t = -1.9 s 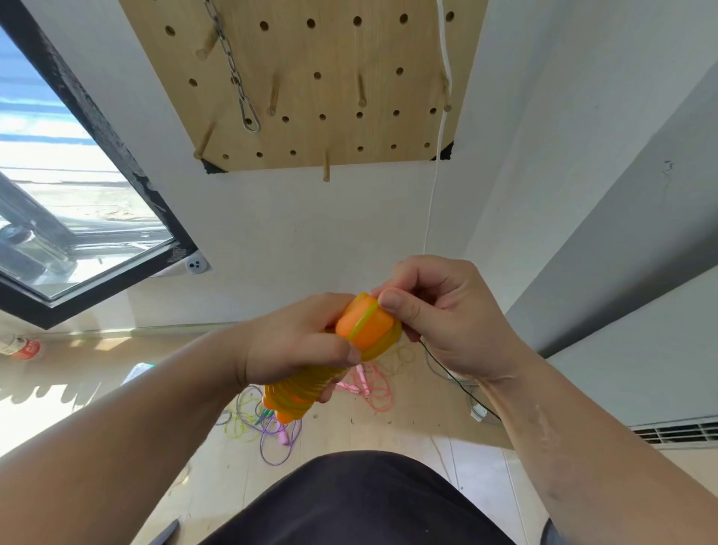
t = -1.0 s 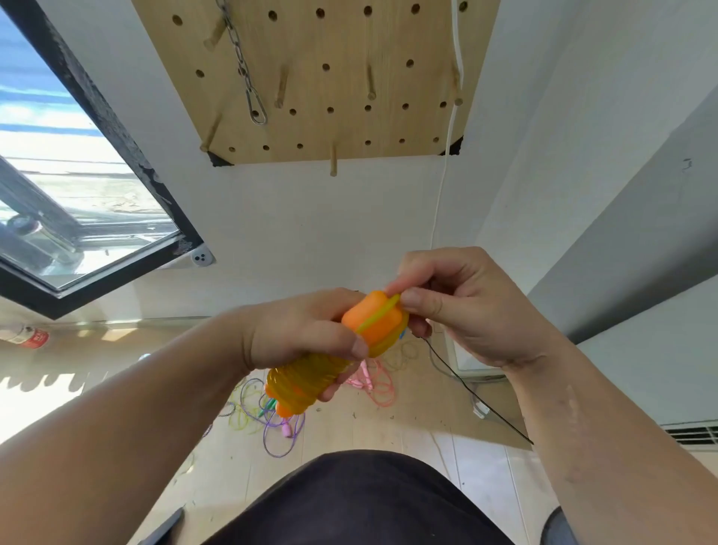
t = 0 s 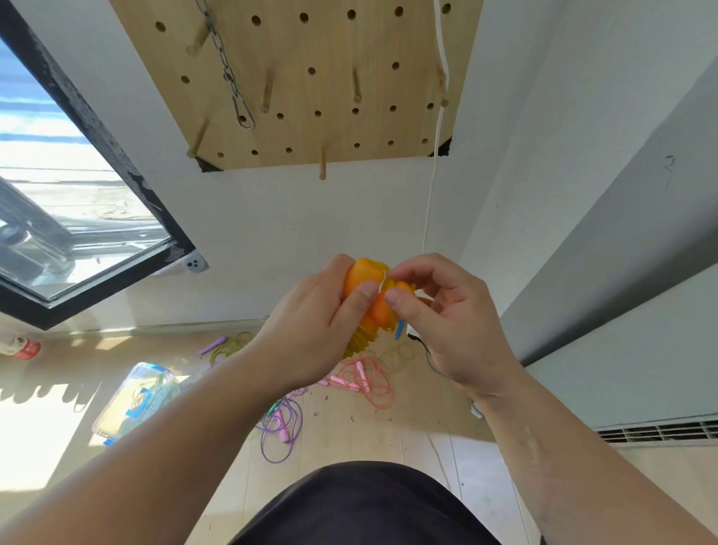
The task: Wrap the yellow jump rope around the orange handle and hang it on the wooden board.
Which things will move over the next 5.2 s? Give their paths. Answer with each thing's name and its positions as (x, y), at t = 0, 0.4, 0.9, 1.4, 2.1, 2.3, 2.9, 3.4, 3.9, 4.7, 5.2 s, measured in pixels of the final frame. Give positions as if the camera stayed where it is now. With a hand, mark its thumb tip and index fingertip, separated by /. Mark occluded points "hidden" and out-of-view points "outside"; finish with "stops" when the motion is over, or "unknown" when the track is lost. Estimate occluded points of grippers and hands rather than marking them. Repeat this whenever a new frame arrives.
yellow jump rope with orange handles: (370, 306) (356, 324) (372, 320) (438, 335) (468, 338) (466, 344) (391, 317) (222, 270) (158, 209) (188, 161) (195, 151)
left hand: (370, 278)/(361, 290) (368, 268)/(364, 292) (387, 266)/(381, 289) (447, 285)/(429, 305) (463, 280)/(446, 302) (469, 290)/(449, 309) (353, 265)/(389, 285) (251, 235)/(254, 221) (184, 190)/(184, 185) (182, 155)/(184, 150) (187, 154)/(190, 148)
right hand: (388, 291)/(390, 280) (374, 307)/(367, 295) (386, 319)/(390, 299) (435, 353)/(419, 329) (464, 366)/(456, 330) (461, 364)/(452, 337) (402, 302)/(396, 293) (264, 249)/(266, 252) (180, 174)/(188, 187) (194, 148)/(187, 146) (203, 138)/(201, 137)

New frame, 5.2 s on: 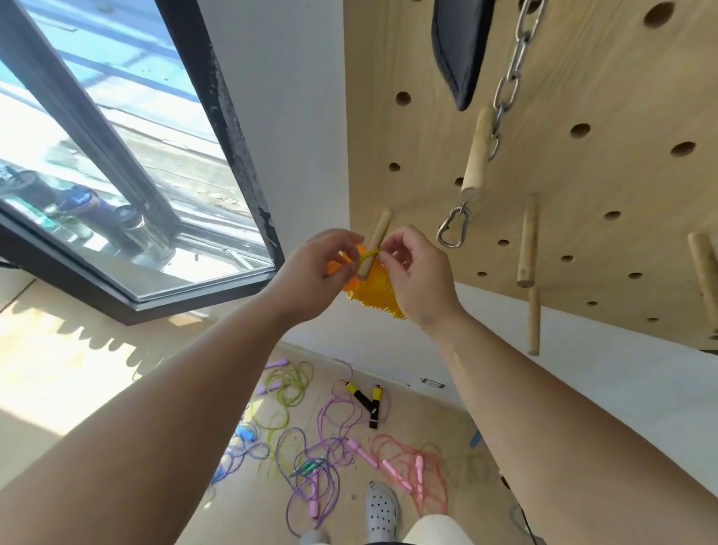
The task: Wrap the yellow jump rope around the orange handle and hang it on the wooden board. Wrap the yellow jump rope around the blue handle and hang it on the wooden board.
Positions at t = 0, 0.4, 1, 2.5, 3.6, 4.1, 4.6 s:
yellow jump rope with orange handles: (372, 287) (374, 247) stops
yellow jump rope with blue handles: (476, 443) (476, 443) (476, 443) (476, 443) (486, 456) outside outside
left hand: (352, 264)/(359, 257) (366, 223)/(361, 226) (313, 385)/(304, 360) (460, 504)/(454, 491) (472, 480)/(480, 479) outside outside
right hand: (382, 252)/(383, 253) (392, 226)/(396, 233) (434, 414)/(437, 409) (482, 527)/(481, 515) (472, 499)/(485, 474) outside/(559, 540) outside

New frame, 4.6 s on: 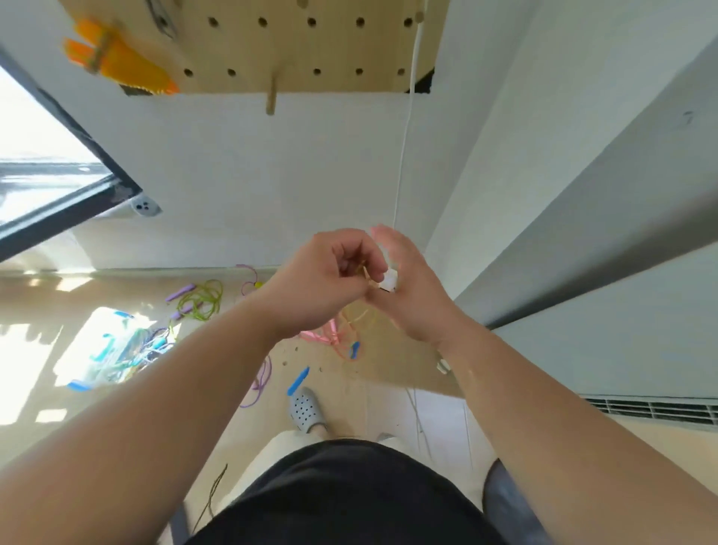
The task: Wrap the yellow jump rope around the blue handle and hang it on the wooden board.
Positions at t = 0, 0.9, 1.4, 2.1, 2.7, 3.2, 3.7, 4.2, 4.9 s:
yellow jump rope with blue handles: (352, 343) (367, 369) (339, 413) (389, 421) (311, 314) (382, 397) (361, 406) (398, 391) (374, 386)
left hand: (356, 286)/(379, 279) (195, 365)/(185, 401) (154, 328)/(130, 346) (326, 351)/(303, 375) (201, 268)/(173, 308) (214, 326)/(215, 337) (352, 390)/(341, 402) (275, 349)/(276, 372) (284, 334)/(256, 364)
right hand: (356, 285)/(363, 236) (404, 329)/(413, 351) (414, 356)/(428, 375) (360, 359)/(366, 364) (430, 405)/(433, 411) (429, 357)/(416, 375) (388, 341)/(362, 358) (472, 317)/(474, 332) (429, 295)/(441, 332)

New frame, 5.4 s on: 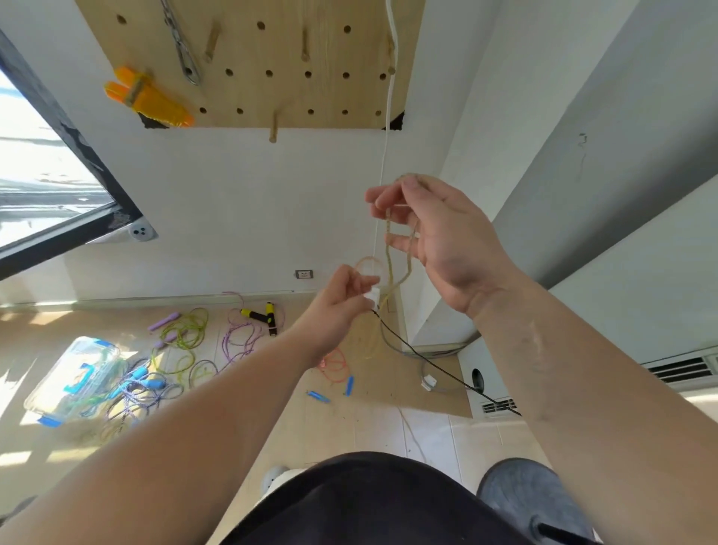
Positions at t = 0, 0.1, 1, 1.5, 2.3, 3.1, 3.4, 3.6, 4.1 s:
yellow jump rope with blue handles: (368, 348) (377, 285) (368, 375) (428, 373) (444, 274) (441, 347) (437, 373) (421, 354) (383, 361)
left hand: (369, 303)/(357, 297) (389, 325)/(372, 306) (375, 255)/(373, 273) (327, 168)/(351, 196) (347, 385)/(340, 407) (356, 235)/(352, 250) (315, 222)/(323, 232) (389, 290)/(387, 311) (343, 350)/(355, 350)
right hand: (402, 185)/(382, 210) (414, 166)/(397, 193) (387, 295)/(368, 321) (406, 332)/(410, 364) (459, 230)/(449, 246) (411, 368)/(409, 374) (431, 352)/(428, 363) (427, 319)/(417, 333) (385, 317)/(358, 330)

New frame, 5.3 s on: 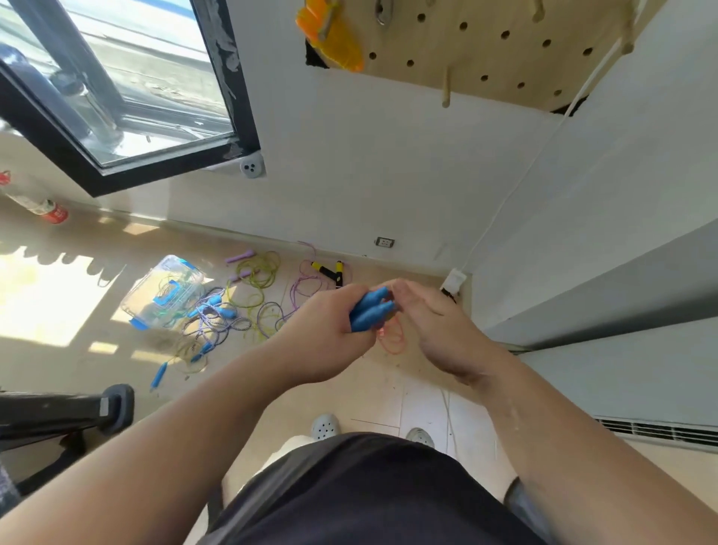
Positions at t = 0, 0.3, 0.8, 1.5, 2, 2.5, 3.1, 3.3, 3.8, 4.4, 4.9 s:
yellow jump rope with blue handles: (370, 310) (313, 279) (309, 274) (351, 293) (362, 296) (357, 283) (370, 309) (365, 335) (361, 321) (375, 277) (397, 303)
left hand: (371, 327)/(367, 318) (345, 277)/(326, 283) (314, 227)/(325, 259) (345, 266)/(333, 239) (384, 313)/(359, 288) (377, 294)/(355, 287) (387, 336)/(368, 309) (381, 363)/(374, 332) (373, 337)/(363, 312) (386, 289)/(353, 287) (392, 316)/(371, 308)
right hand: (395, 282)/(368, 303) (352, 277)/(356, 313) (340, 279)/(345, 302) (384, 284)/(363, 278) (387, 278)/(369, 270) (404, 282)/(396, 294) (388, 317)/(396, 336) (392, 327)/(394, 330) (380, 286)/(370, 300) (402, 298)/(391, 285) (405, 316)/(396, 338)

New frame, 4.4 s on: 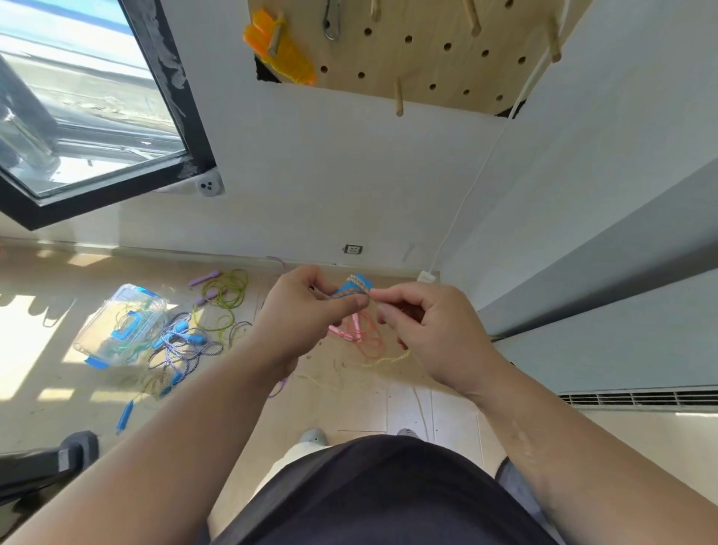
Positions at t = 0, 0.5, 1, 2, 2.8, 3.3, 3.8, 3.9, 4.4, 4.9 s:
yellow jump rope with blue handles: (351, 289) (376, 313) (356, 325) (491, 384) (620, 362) (584, 391) (581, 339) (591, 330) (603, 326) (572, 381)
left hand: (363, 300)/(330, 301) (373, 327)/(351, 321) (372, 344)/(349, 325) (491, 411)/(489, 383) (638, 395)/(618, 372) (598, 414)/(593, 384) (587, 358)/(565, 342) (580, 343)/(564, 336) (602, 330)/(613, 339) (568, 376)/(578, 373)
right hand: (380, 306)/(368, 295) (384, 324)/(378, 347) (369, 307)/(363, 317) (491, 350)/(493, 357) (613, 378)/(605, 378) (583, 357)/(580, 363) (611, 341)/(595, 328) (617, 345)/(613, 336) (604, 348)/(610, 358) (565, 354)/(559, 357)

